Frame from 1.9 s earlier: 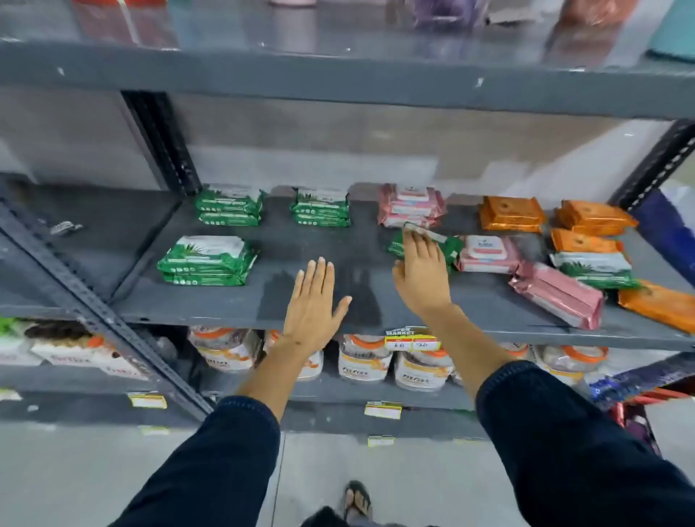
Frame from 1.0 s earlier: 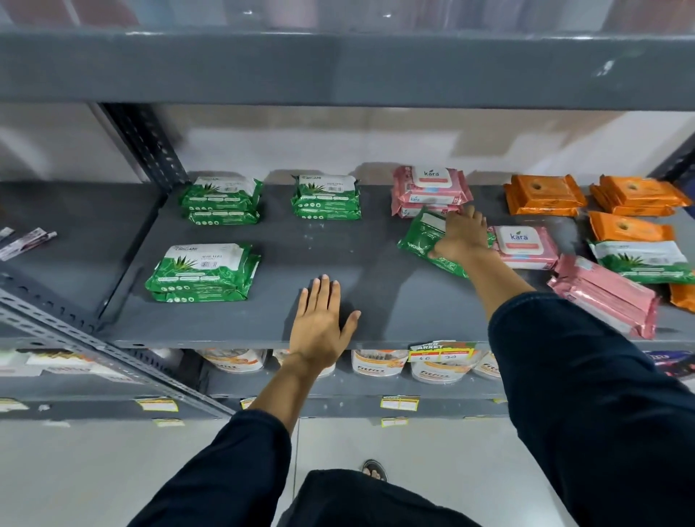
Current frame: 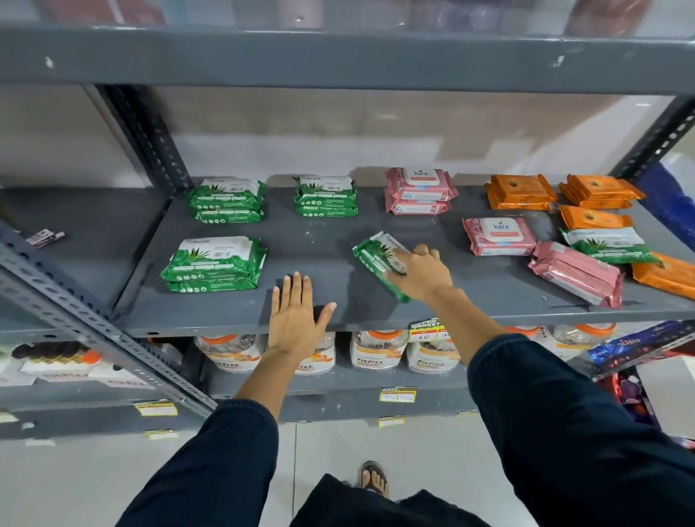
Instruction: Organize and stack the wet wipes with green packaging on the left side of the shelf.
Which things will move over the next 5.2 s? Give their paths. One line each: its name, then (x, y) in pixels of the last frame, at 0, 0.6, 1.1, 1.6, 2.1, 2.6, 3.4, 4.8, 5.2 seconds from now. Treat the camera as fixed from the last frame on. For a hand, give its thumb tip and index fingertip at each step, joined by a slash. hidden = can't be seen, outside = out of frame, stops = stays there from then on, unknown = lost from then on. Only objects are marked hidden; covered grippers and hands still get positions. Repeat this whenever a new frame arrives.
green wet wipes pack: (386, 265) (327, 268) (327, 262) (333, 273) stops
green wet wipes pack: (608, 244) (608, 244) (608, 244) (608, 244) (608, 244) (593, 246) (540, 222) (329, 254) (327, 252)
left hand: (331, 302)/(303, 275) (314, 309)/(279, 281) (315, 310)/(279, 281) (462, 290)/(438, 253) (553, 284)/(509, 256) (537, 288)/(500, 261) (488, 281)/(448, 250) (322, 314)/(288, 282) (321, 313)/(288, 280)
right hand: (390, 272)/(397, 253) (330, 282)/(332, 257) (330, 277)/(334, 250) (491, 262)/(495, 237) (635, 270)/(637, 228) (620, 263)/(581, 223) (520, 216)/(531, 179) (334, 277)/(327, 231) (317, 271)/(325, 228)

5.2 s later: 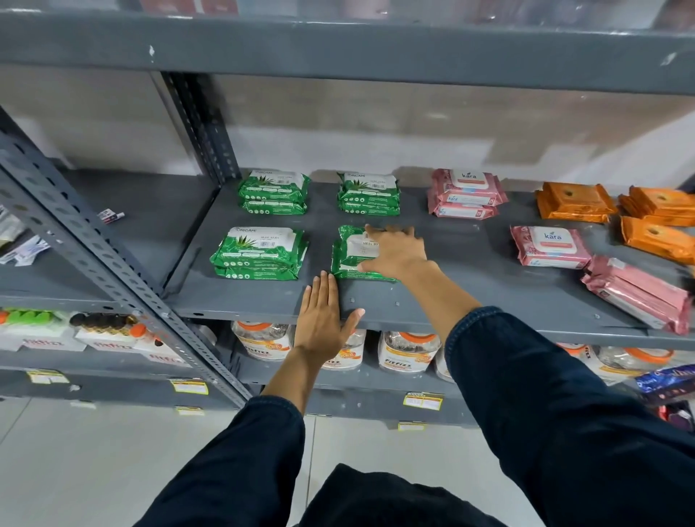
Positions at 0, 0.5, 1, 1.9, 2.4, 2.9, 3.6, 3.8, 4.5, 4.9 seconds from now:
green wet wipes pack: (364, 275) (364, 275) (364, 275) (364, 275) (364, 275) (378, 277) (367, 271) (368, 271) (351, 272) (351, 272)
left hand: (360, 309)/(328, 274) (348, 288)/(325, 261) (352, 256)/(344, 259) (366, 245)/(350, 251) (400, 264)/(384, 275) (351, 249)/(337, 250) (353, 253)/(327, 245) (354, 254)/(329, 248) (419, 234)/(402, 211) (490, 286)/(469, 255)
right hand: (358, 267)/(368, 225) (369, 249)/(389, 214) (397, 251)/(424, 252) (406, 258)/(409, 277) (394, 259)/(410, 261) (405, 251)/(416, 277) (398, 247)/(396, 249) (400, 247)/(399, 248) (461, 232)/(461, 248) (549, 270)/(565, 229)

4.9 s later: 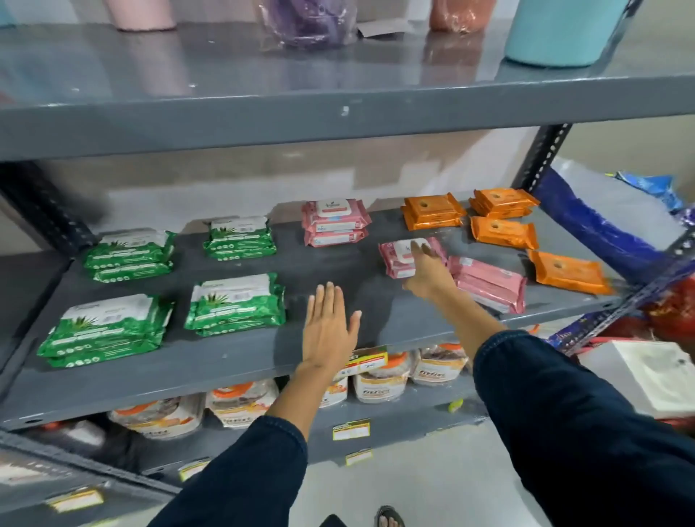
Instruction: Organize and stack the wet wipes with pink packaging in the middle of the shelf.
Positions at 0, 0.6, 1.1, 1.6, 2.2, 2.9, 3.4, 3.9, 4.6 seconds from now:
pink wet wipes pack: (410, 256) (411, 256) (354, 270) (350, 287) (350, 293) stops
pink wet wipes pack: (489, 284) (489, 284) (489, 284) (489, 284) (489, 284) (473, 272) (491, 291) (483, 292) (367, 264)
left hand: (356, 308)/(335, 283) (355, 314)/(327, 295) (345, 323)/(311, 307) (347, 335)/(309, 311) (415, 327)/(382, 289) (441, 340)/(424, 300) (441, 341)/(424, 299) (441, 339)/(424, 298) (367, 322)/(363, 313)
right hand: (409, 280)/(416, 240) (429, 275)/(403, 234) (367, 289)/(342, 249) (363, 307)/(336, 263) (421, 281)/(430, 235) (465, 281)/(477, 259) (517, 281)/(524, 276) (464, 275)/(506, 270) (361, 281)/(362, 253)

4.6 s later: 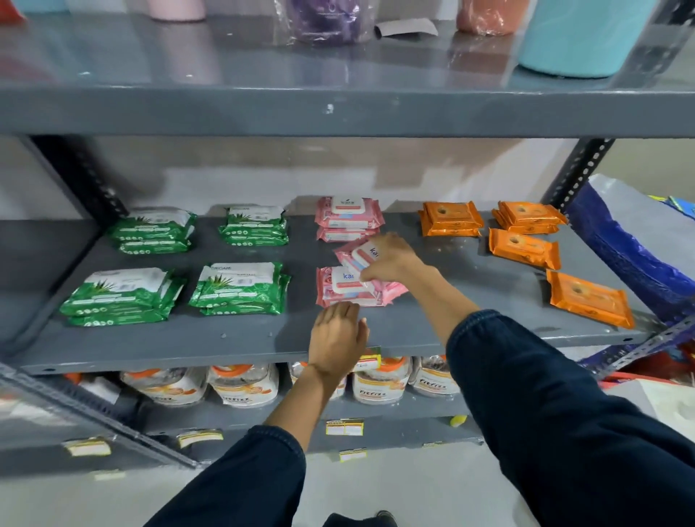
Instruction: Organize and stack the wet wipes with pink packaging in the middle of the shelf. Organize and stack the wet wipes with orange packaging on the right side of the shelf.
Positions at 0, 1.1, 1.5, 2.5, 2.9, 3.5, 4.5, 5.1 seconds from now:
pink wet wipes pack: (369, 264) (353, 266) (352, 265) (345, 269) stops
orange wet wipes pack: (523, 248) (523, 248) (523, 248) (523, 248) (523, 248) (523, 245) (488, 274) (510, 281)
left hand: (360, 322)/(358, 312) (319, 252)/(321, 264) (322, 261)/(325, 284) (414, 265)/(401, 241) (490, 291)/(465, 269) (480, 296)/(454, 277) (463, 314)/(435, 289) (506, 311)/(466, 290)
right hand: (360, 280)/(366, 253) (350, 300)/(365, 270) (381, 275)/(376, 259) (458, 271)/(464, 241) (552, 282)/(551, 265) (528, 271)/(527, 235) (491, 291)/(477, 255) (537, 281)/(541, 242)

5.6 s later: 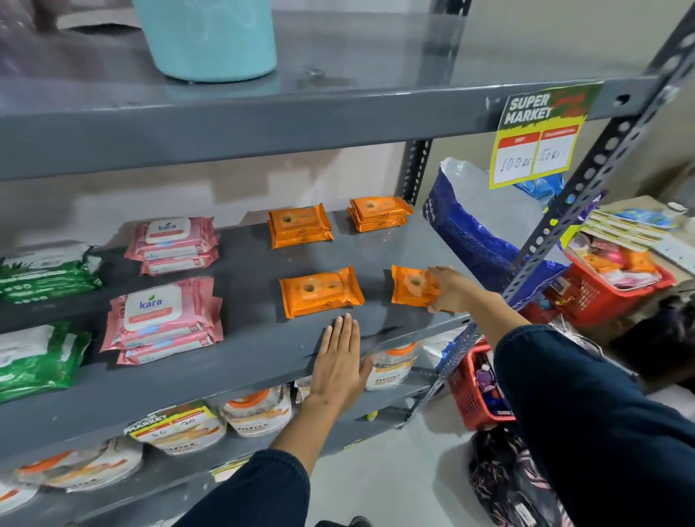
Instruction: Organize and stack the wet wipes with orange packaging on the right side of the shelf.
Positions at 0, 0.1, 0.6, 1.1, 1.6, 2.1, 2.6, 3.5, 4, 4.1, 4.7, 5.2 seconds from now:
orange wet wipes pack: (425, 287) (423, 288) (385, 267) (309, 291) (325, 285) (319, 286) stops
left hand: (372, 353)/(350, 349) (370, 362)/(350, 351) (361, 347)/(343, 316) (304, 348)/(279, 321) (296, 282)/(288, 278) (290, 307)/(292, 295) (302, 309)/(309, 308) (302, 314)/(298, 288) (301, 309)/(294, 283) (302, 309)/(294, 284) (302, 306)/(298, 281) (329, 320)/(307, 276)
right hand: (431, 309)/(430, 268) (429, 310)/(427, 269) (394, 287)/(385, 241) (329, 296)/(302, 270) (370, 289)/(358, 286) (344, 308)/(328, 301) (350, 295)/(343, 279) (351, 301)/(351, 281) (353, 296)/(356, 281) (353, 295)/(355, 280) (354, 294)/(356, 277) (353, 312)/(338, 266)

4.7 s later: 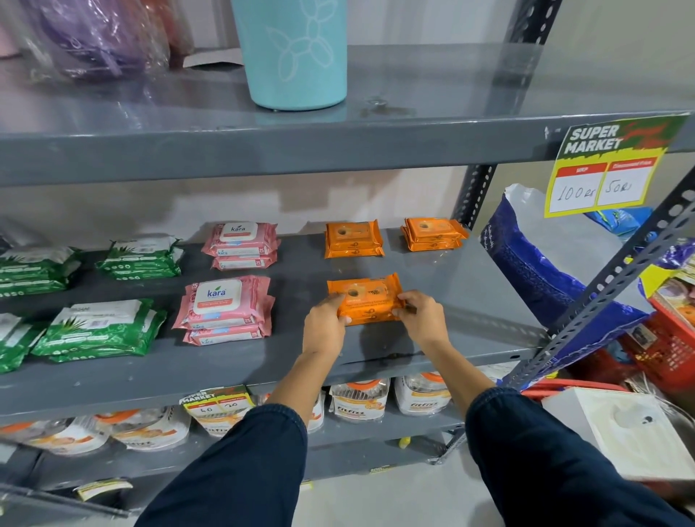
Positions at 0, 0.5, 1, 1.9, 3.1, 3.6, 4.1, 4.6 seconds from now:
green wet wipes pack: (100, 348) (100, 348) (100, 348) (100, 348) (100, 348) (87, 349) (87, 350) (82, 351)
pink wet wipes pack: (227, 330) (227, 330) (227, 330) (236, 329) (251, 327) stops
left hand: (345, 315)/(345, 290) (370, 332)/(353, 287) (353, 312)/(332, 272) (202, 310)/(205, 296) (68, 309)/(35, 292) (60, 330)/(64, 318) (64, 331)/(67, 320) (55, 331)/(47, 312)
right hand: (397, 310)/(402, 294) (395, 328)/(384, 281) (386, 308)/(385, 266) (241, 300)/(263, 289) (127, 317)/(145, 286) (106, 323)/(156, 314) (112, 323)/(156, 313) (112, 324)/(159, 307)

